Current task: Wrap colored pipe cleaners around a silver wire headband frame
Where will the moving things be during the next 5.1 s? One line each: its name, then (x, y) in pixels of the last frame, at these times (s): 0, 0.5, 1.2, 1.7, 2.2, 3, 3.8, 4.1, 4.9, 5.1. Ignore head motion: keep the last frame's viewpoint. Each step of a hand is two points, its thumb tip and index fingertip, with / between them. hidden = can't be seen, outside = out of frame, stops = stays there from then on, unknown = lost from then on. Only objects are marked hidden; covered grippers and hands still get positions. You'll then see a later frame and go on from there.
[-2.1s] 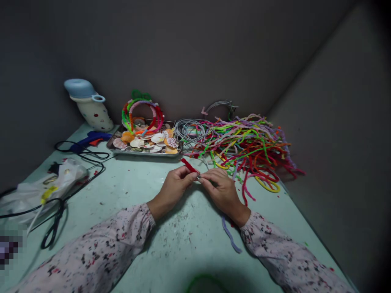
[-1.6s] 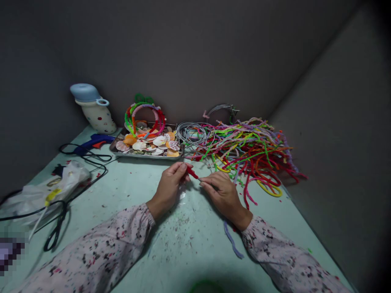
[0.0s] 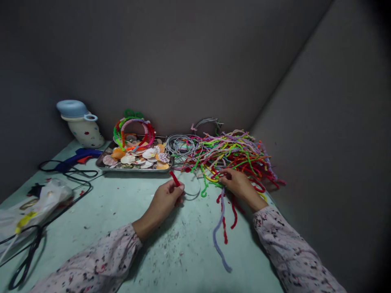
silver wire headband with red-wrapped end: (186, 186) (195, 191) (192, 192) (191, 192) (189, 192) stops
green pipe cleaner: hidden hidden (210, 175) (223, 172) (225, 168) (223, 169) (233, 166) (232, 167) (224, 173) (225, 172)
left hand: (187, 185)/(185, 189) (193, 189)/(194, 188) (190, 192)/(188, 194) (191, 194)/(189, 197) (192, 195)/(191, 202) (189, 194)/(189, 207) (191, 198)/(193, 209) (194, 202)/(196, 206) (183, 191)/(179, 202) (182, 191)/(179, 202)
right hand: (221, 177)/(219, 173) (211, 175)/(214, 170) (221, 171)/(221, 170) (211, 176)/(206, 182) (220, 167)/(217, 171) (228, 162)/(226, 162) (239, 158)/(240, 157) (243, 157)/(243, 157) (256, 156)/(257, 155) (260, 155)/(260, 154)

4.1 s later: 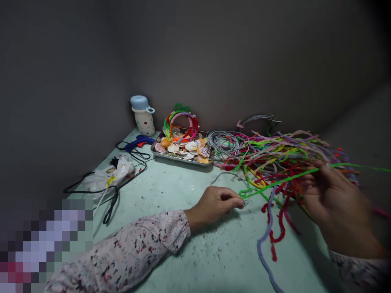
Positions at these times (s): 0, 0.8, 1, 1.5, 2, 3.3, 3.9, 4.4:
green pipe cleaner: (302, 173) (284, 178) (286, 178) (290, 178) (353, 239) (321, 263) (305, 243) (320, 281)
left hand: (244, 202)/(244, 207) (231, 188)/(227, 198) (231, 187)/(226, 198) (231, 188)/(232, 198) (232, 182)/(240, 204) (241, 196)/(237, 198) (243, 195)/(242, 196) (241, 189)/(234, 196)
right hand: (319, 163)/(321, 163) (339, 166)/(342, 164) (347, 165)/(349, 165) (356, 166)/(361, 166) (321, 163)/(318, 165) (238, 201)/(232, 186) (245, 197)/(236, 184) (239, 197)/(236, 185)

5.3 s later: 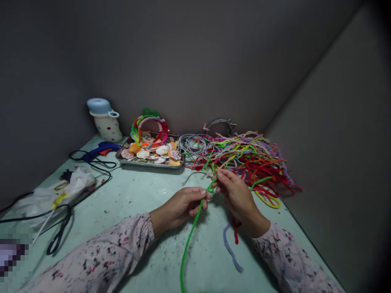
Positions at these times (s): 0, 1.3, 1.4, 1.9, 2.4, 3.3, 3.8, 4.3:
green pipe cleaner: (192, 232) (169, 218) (171, 218) (182, 205) (204, 188) (219, 181) (229, 175) (231, 178)
left hand: (208, 193)/(211, 200) (197, 179)/(199, 187) (198, 180)/(200, 188) (202, 185)/(200, 192) (203, 192)/(202, 193) (205, 197)/(207, 195) (204, 199)/(204, 200) (207, 208)/(210, 202)
right hand: (217, 173)/(214, 171) (208, 166)/(202, 166) (205, 169)/(201, 173) (215, 164)/(215, 166) (231, 155)/(230, 158) (249, 148)/(248, 154) (258, 150)/(256, 152) (258, 150)/(257, 153)

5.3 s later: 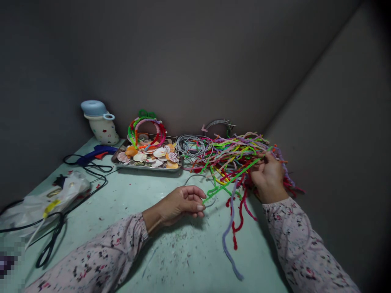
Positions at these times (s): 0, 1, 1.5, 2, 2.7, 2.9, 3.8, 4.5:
green pipe cleaner: (234, 178) (238, 175) (241, 169) (222, 155) (220, 156) (220, 156) (236, 156) (240, 158)
left hand: (205, 210)/(203, 199) (206, 202)/(200, 198) (202, 194)/(197, 194) (198, 188)/(195, 187) (198, 188)/(196, 186) (197, 188)/(195, 185) (195, 203)/(195, 204) (199, 187)/(198, 189)

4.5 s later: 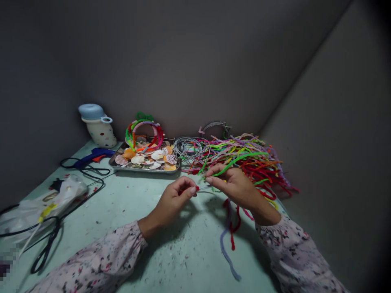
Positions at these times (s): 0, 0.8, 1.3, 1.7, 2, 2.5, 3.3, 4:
green pipe cleaner: (236, 160) (218, 156) (210, 151) (208, 150) (208, 148) (206, 150) (207, 148) (208, 147)
left hand: (196, 188)/(195, 190) (201, 194)/(200, 194) (201, 194)/(202, 194) (202, 196)/(204, 195) (202, 196)/(204, 196) (202, 198)/(203, 199) (204, 200)/(202, 198) (204, 198)/(201, 197)
right hand: (208, 178)/(206, 178) (204, 187)/(203, 181) (203, 186)/(204, 185) (204, 188)/(204, 187) (203, 188)/(202, 186) (203, 185)/(205, 187) (202, 185)/(203, 185) (201, 184)/(202, 184)

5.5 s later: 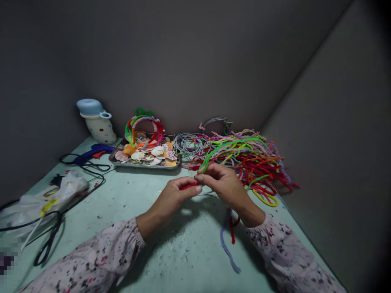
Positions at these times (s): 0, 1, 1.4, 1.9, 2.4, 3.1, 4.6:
silver wire headband with red-wrapped end: (203, 192) (203, 194) (203, 194) (202, 194) (200, 193) (196, 188) (186, 188)
green pipe cleaner: (219, 149) (214, 147) (216, 144) (219, 144) (226, 140) (216, 142) (262, 164)
left hand: (203, 188)/(203, 187) (198, 188)/(197, 193) (194, 189)/(192, 194) (196, 189)/(195, 195) (193, 188)/(194, 194) (193, 182)/(193, 190) (187, 173)/(185, 181)

